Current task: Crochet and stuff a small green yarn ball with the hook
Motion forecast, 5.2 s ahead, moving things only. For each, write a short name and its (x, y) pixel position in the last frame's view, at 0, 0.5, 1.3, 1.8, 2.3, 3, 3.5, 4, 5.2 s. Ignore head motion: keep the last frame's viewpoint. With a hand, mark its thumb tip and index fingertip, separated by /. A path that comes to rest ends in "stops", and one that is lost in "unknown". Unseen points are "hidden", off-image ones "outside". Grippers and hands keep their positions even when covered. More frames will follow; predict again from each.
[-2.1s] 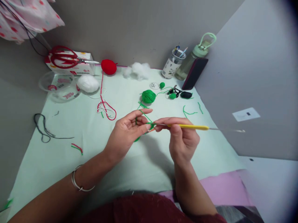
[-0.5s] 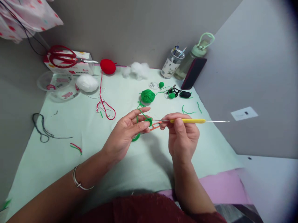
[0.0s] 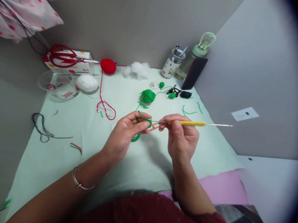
yellow-handled crochet hook: (190, 123) (191, 127) (192, 131) (190, 132) (190, 128) (193, 127) (192, 127) (190, 129) (192, 127)
right hand: (174, 121)/(166, 120) (171, 122)/(164, 122) (172, 125)/(164, 123) (169, 126)/(162, 124) (172, 121)/(165, 120) (175, 122)/(167, 121) (172, 123)/(165, 122) (170, 123)/(163, 123) (175, 122)/(167, 122)

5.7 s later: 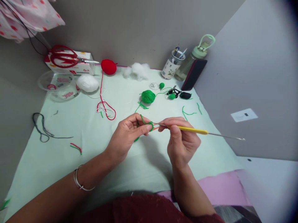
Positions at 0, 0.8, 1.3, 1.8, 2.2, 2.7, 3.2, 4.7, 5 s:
yellow-handled crochet hook: (192, 130) (189, 127) (181, 124) (178, 133) (178, 124) (177, 129) (181, 130) (184, 120) (190, 131)
left hand: (157, 125)/(149, 125) (157, 126)/(153, 124) (156, 128)/(148, 108) (155, 129)/(147, 107) (145, 112)/(145, 111) (136, 102)/(151, 103) (156, 126)/(155, 112) (154, 123)/(150, 111) (155, 127)/(149, 110)
right hand: (172, 124)/(164, 124) (172, 124)/(165, 124) (165, 122)/(159, 122) (155, 125)/(155, 125) (156, 123)/(161, 123) (152, 127)/(156, 126) (155, 125)/(158, 124) (173, 119)/(165, 121) (166, 127)/(159, 124)

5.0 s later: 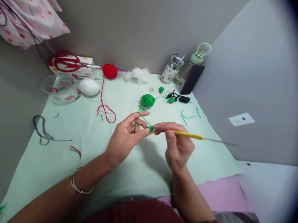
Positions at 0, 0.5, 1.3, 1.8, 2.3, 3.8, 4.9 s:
yellow-handled crochet hook: (189, 135) (183, 130) (184, 128) (181, 127) (184, 126) (191, 131) (171, 148)
left hand: (154, 131)/(149, 114) (155, 126)/(152, 116) (153, 124)/(151, 116) (157, 130)/(156, 123) (158, 129)/(153, 115) (153, 128)/(152, 115) (157, 131)/(154, 117)
right hand: (166, 131)/(158, 128) (167, 125)/(161, 124) (168, 124)/(162, 123) (167, 124)/(161, 127) (172, 123)/(166, 124) (173, 128)/(165, 128) (155, 132)/(150, 129)

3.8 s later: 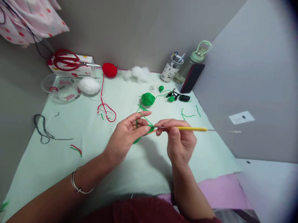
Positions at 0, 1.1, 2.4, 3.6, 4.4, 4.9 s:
yellow-handled crochet hook: (191, 129) (171, 146) (183, 122) (169, 148) (179, 130) (182, 127)
left hand: (153, 126)/(152, 113) (157, 129)/(154, 115) (154, 126)/(153, 114) (157, 129)/(155, 116) (157, 126)/(154, 114) (158, 131)/(154, 116)
right hand: (173, 126)/(165, 126) (155, 129)/(150, 127) (173, 120)/(166, 123) (155, 130)/(150, 127) (163, 126)/(158, 124) (164, 124)/(160, 123)

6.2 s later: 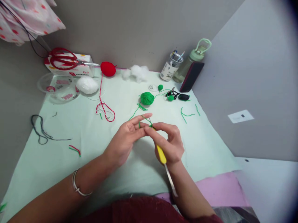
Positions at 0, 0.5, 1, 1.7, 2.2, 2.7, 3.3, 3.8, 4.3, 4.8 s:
yellow-handled crochet hook: (162, 156) (184, 131) (178, 122) (184, 126) (184, 125) (187, 138) (182, 123) (185, 142) (179, 122) (185, 124)
left hand: (154, 127)/(153, 115) (153, 125)/(152, 113) (152, 123)/(150, 112) (151, 127)/(150, 113) (152, 127)/(152, 115) (154, 126)/(154, 117) (155, 127)/(152, 113) (154, 130)/(150, 111) (154, 126)/(151, 113) (150, 122)/(149, 111)
right hand: (154, 133)/(147, 129) (164, 126)/(158, 124) (169, 119)/(163, 121) (172, 122)/(166, 123) (172, 121)/(166, 124) (166, 127)/(161, 125) (174, 120)/(164, 123) (160, 133)/(152, 129) (171, 119)/(164, 121) (176, 119)/(169, 122)

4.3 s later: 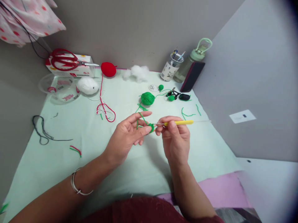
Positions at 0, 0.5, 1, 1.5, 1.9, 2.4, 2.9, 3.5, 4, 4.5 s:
yellow-handled crochet hook: (180, 123) (186, 125) (188, 130) (188, 131) (183, 127) (188, 126) (164, 159) (188, 131) (170, 150) (181, 129)
left hand: (155, 127)/(152, 114) (150, 122)/(150, 112) (152, 124)/(151, 114) (151, 124)/(150, 113) (155, 131)/(148, 109) (153, 130)/(149, 108) (159, 128)/(153, 112) (152, 126)/(148, 110) (156, 126)/(153, 113) (153, 126)/(152, 114)
right hand: (171, 120)/(164, 122) (176, 120)/(170, 122) (171, 125)/(166, 125) (170, 126)/(165, 125) (170, 123)/(163, 124) (175, 124)/(166, 126) (149, 137)/(149, 133) (172, 125)/(167, 123) (154, 132)/(150, 128) (164, 124)/(159, 122)

